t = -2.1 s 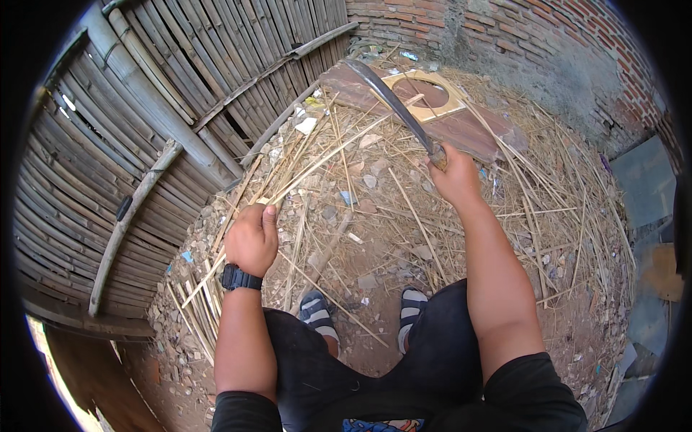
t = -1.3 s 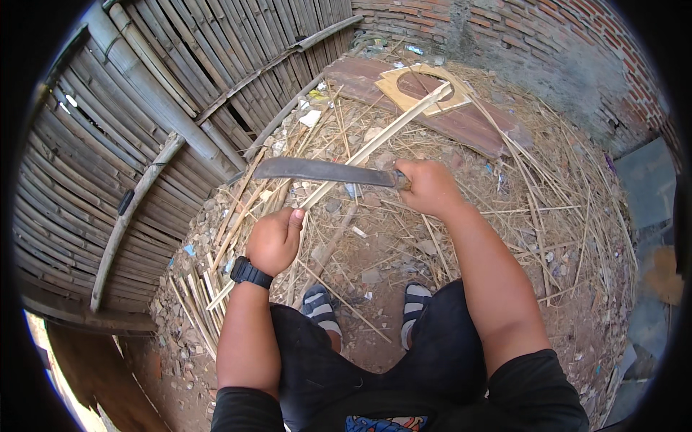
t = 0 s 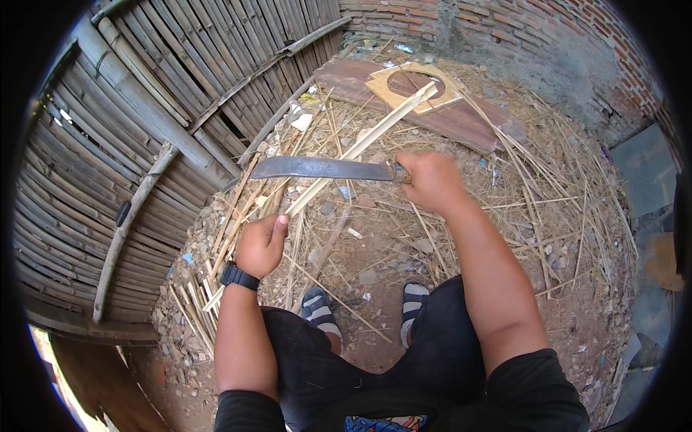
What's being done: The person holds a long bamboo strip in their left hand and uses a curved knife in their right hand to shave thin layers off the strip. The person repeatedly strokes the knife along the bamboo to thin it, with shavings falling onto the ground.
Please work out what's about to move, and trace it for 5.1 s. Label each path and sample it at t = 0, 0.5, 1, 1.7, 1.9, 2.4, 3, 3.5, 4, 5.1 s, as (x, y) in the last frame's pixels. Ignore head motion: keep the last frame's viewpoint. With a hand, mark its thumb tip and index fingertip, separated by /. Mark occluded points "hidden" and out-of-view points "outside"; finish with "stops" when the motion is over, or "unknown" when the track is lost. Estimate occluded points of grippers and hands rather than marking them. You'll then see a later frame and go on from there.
curved machete knife with wooden handle: (339, 170) (395, 117) (404, 111) (330, 192) (393, 114) (354, 149) (328, 185) (400, 120) (398, 128) (347, 160)
long pale bamboo strip: (309, 194) (298, 189) (295, 184) (316, 189) (306, 197) (311, 196) (309, 199) (308, 198) (308, 212) (308, 201)
left hand: (286, 215)/(282, 232) (281, 209)/(272, 223) (276, 204)/(268, 215) (291, 215)/(288, 225) (292, 217)/(284, 217) (304, 225)/(287, 219) (296, 213)/(284, 227) (301, 209)/(292, 224) (298, 219)/(284, 233) (294, 214)/(287, 232)
right hand: (409, 177)/(408, 159) (426, 168)/(427, 154) (428, 168)/(428, 149) (397, 192)/(393, 174) (421, 169)/(421, 150) (407, 185)/(406, 170) (391, 196)/(389, 181) (415, 177)/(418, 165) (422, 179)/(424, 165) (404, 189)/(399, 175)

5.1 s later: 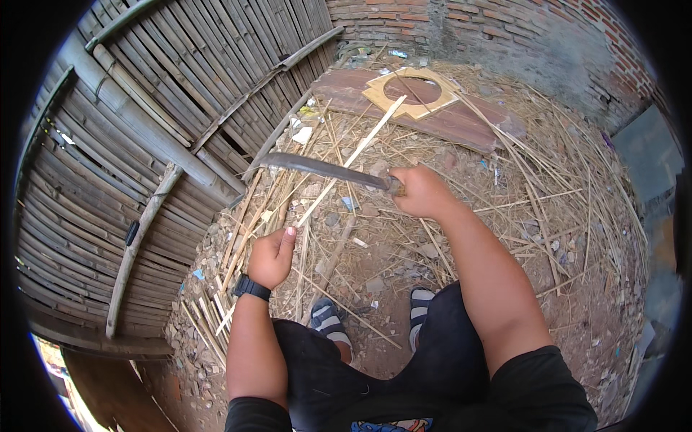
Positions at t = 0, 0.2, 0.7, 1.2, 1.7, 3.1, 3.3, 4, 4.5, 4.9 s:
curved machete knife with wooden handle: (342, 173) (352, 154) (329, 187) (327, 196) (343, 168) (390, 118) (337, 180) (352, 151) (327, 199) (340, 175)
long pale bamboo strip: (306, 216) (298, 215) (303, 202) (314, 199) (315, 205) (303, 209) (309, 203) (305, 205) (308, 208) (299, 214)
right hand: (399, 198)/(394, 183) (398, 192)/(398, 177) (390, 202)/(392, 185) (394, 204)/(390, 187) (400, 194)/(396, 177) (416, 168)/(421, 153) (398, 189)/(398, 173) (395, 190)/(395, 174) (384, 210)/(385, 193) (389, 202)/(391, 187)

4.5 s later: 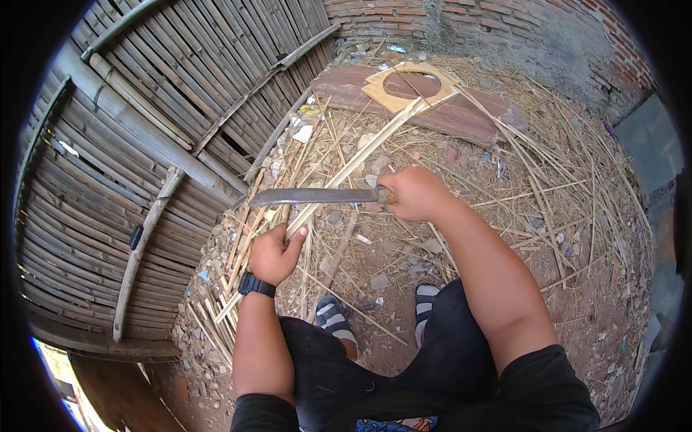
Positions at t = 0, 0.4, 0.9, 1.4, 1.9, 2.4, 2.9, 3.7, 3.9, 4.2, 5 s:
curved machete knife with wooden handle: (331, 195) (343, 171) (338, 184) (335, 196) (327, 211) (323, 215) (313, 211) (321, 194) (314, 201) (312, 206) (333, 182)
long pale bamboo strip: (311, 205) (303, 211) (307, 203) (309, 204) (310, 209) (309, 206) (324, 198) (320, 212) (320, 214) (317, 216) (313, 210)
left hand: (304, 231)/(287, 246) (300, 233)/(282, 247) (301, 231)/(283, 248) (300, 232)/(282, 249) (303, 234)/(284, 250) (305, 232)/(292, 238) (320, 232)/(300, 242) (318, 220)/(308, 233) (317, 222)/(307, 233) (312, 229)/(303, 238) (307, 230)/(297, 234)
right hand: (388, 205)/(389, 189) (393, 197)/(395, 182) (394, 198)/(397, 180) (396, 200)/(393, 183) (387, 209)/(387, 196) (389, 214)/(383, 204) (382, 215)/(372, 204) (378, 214)/(373, 204) (377, 213)/(372, 203) (376, 213)/(373, 203) (387, 202)/(390, 182)

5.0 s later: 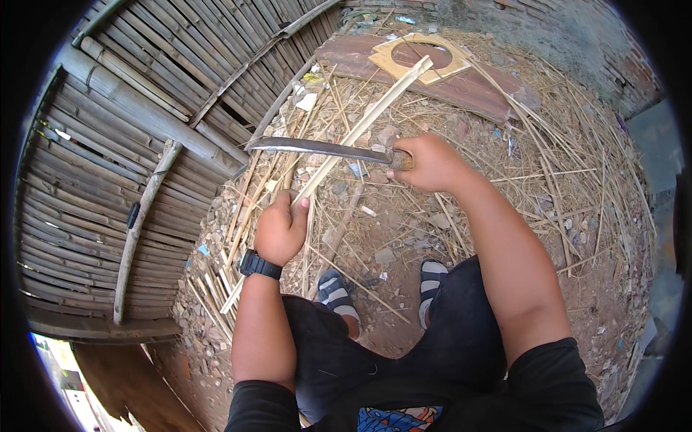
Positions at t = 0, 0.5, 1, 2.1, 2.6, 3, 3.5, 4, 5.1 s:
curved machete knife with wooden handle: (336, 150) (340, 144) (358, 112) (327, 145) (361, 122) (378, 114) (334, 150) (324, 171) (386, 101)
long pale bamboo strip: (315, 180) (305, 178) (302, 174) (308, 181) (307, 191) (318, 198) (314, 185) (314, 180) (302, 189)
left hand: (307, 202)/(297, 207) (305, 199)/(293, 200) (298, 192)/(285, 205) (320, 195)/(302, 206) (313, 196)/(297, 210) (319, 203)/(303, 214) (310, 197)/(299, 213) (302, 200)/(302, 219) (300, 201)/(291, 216)
right hand: (394, 173)/(398, 152) (390, 173)/(395, 151) (393, 160)/(401, 142) (383, 175)/(383, 164) (395, 168)/(398, 157) (405, 164)/(406, 153) (387, 177)/(397, 163) (383, 183)/(393, 163) (413, 161)/(418, 150)

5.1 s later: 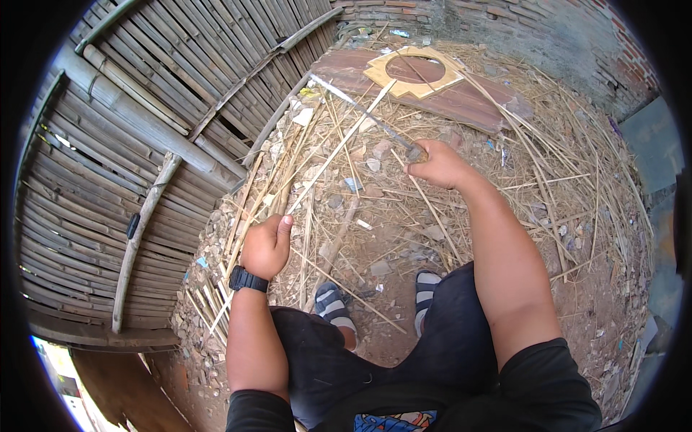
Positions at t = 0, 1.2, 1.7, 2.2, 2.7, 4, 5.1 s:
curved machete knife with wooden handle: (373, 119) (352, 142) (389, 107) (380, 119) (330, 171) (395, 93) (349, 123)
left hand: (293, 218)/(285, 232) (304, 226)/(283, 234) (303, 226)/(282, 233) (305, 225)/(285, 233) (301, 221)/(282, 229) (291, 223)/(270, 234) (297, 224)/(278, 237)
right hand: (400, 176)/(405, 166) (397, 179)/(401, 168) (406, 164)/(411, 158) (405, 170)/(410, 160) (396, 184)/(391, 172) (407, 151)/(423, 135) (383, 166)/(395, 149)

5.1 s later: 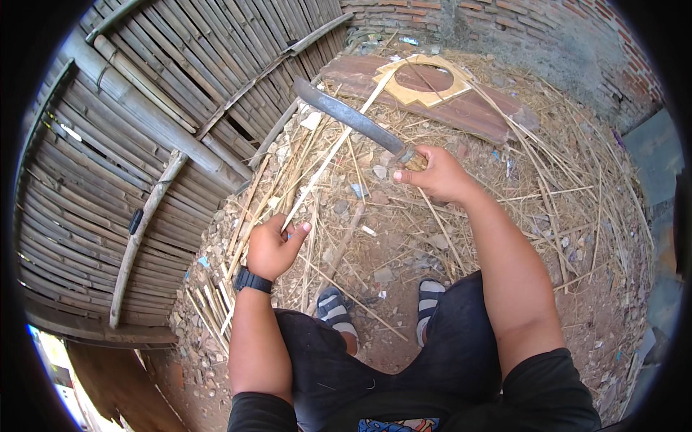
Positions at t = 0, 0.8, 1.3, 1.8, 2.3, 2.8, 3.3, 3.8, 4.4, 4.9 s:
curved machete knife with wooden handle: (365, 127) (380, 129) (335, 169) (340, 168) (347, 138) (327, 166) (318, 194) (328, 179) (396, 118) (369, 129)
long pale bamboo strip: (299, 201) (310, 204) (314, 207) (307, 213) (302, 212) (307, 213) (310, 196) (312, 191) (304, 216) (294, 205)
left hand: (308, 226)/(287, 238) (320, 230)/(297, 235) (325, 236)/(300, 240) (317, 240)/(297, 244) (319, 239)/(296, 241) (321, 235)/(297, 234) (318, 229)/(293, 233) (317, 226)/(292, 230) (316, 232)/(291, 233) (303, 229)/(281, 239)
right hand: (397, 173)/(409, 156) (408, 183)/(411, 171) (391, 197)/(392, 179) (397, 189)/(403, 173) (394, 184)/(399, 172) (383, 194)/(389, 179) (391, 193)/(388, 175) (392, 188)/(388, 170) (423, 166)/(424, 157) (416, 172)/(420, 162)

